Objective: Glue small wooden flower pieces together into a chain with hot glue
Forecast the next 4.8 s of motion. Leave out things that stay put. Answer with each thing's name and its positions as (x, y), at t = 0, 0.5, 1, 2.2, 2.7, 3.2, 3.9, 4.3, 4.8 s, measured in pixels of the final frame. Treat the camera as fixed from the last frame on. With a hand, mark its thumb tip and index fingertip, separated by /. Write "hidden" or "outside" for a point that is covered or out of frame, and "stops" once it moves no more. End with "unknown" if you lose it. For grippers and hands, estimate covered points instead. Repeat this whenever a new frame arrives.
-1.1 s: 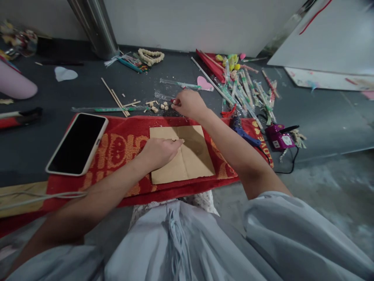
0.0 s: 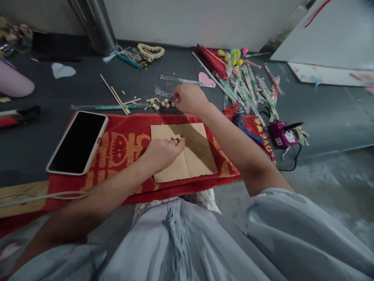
small wooden flower piece: (152, 101) (151, 101) hidden (210, 108) (220, 115) (186, 135) stops
left hand: (172, 147)/(181, 141) (172, 148)/(179, 145) (173, 148)/(180, 145) (171, 147)/(178, 143) (170, 146)/(178, 142) (170, 146)/(177, 142) (170, 150)/(177, 147) (165, 154)/(175, 151) (166, 156)/(179, 150)
right hand: (178, 102)/(174, 101) (152, 100)/(154, 100) unknown

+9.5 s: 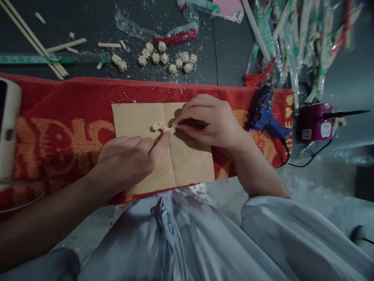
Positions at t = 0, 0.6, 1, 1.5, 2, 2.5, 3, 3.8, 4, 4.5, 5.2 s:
left hand: (141, 148)/(164, 136) (141, 145)/(160, 138) (143, 146)/(162, 138) (140, 147)/(161, 139) (142, 147)/(162, 138) (141, 148)/(163, 138) (145, 145)/(161, 140) (162, 131)/(156, 120) (167, 131)/(156, 121) (164, 131)/(158, 129) (163, 130)/(161, 128)

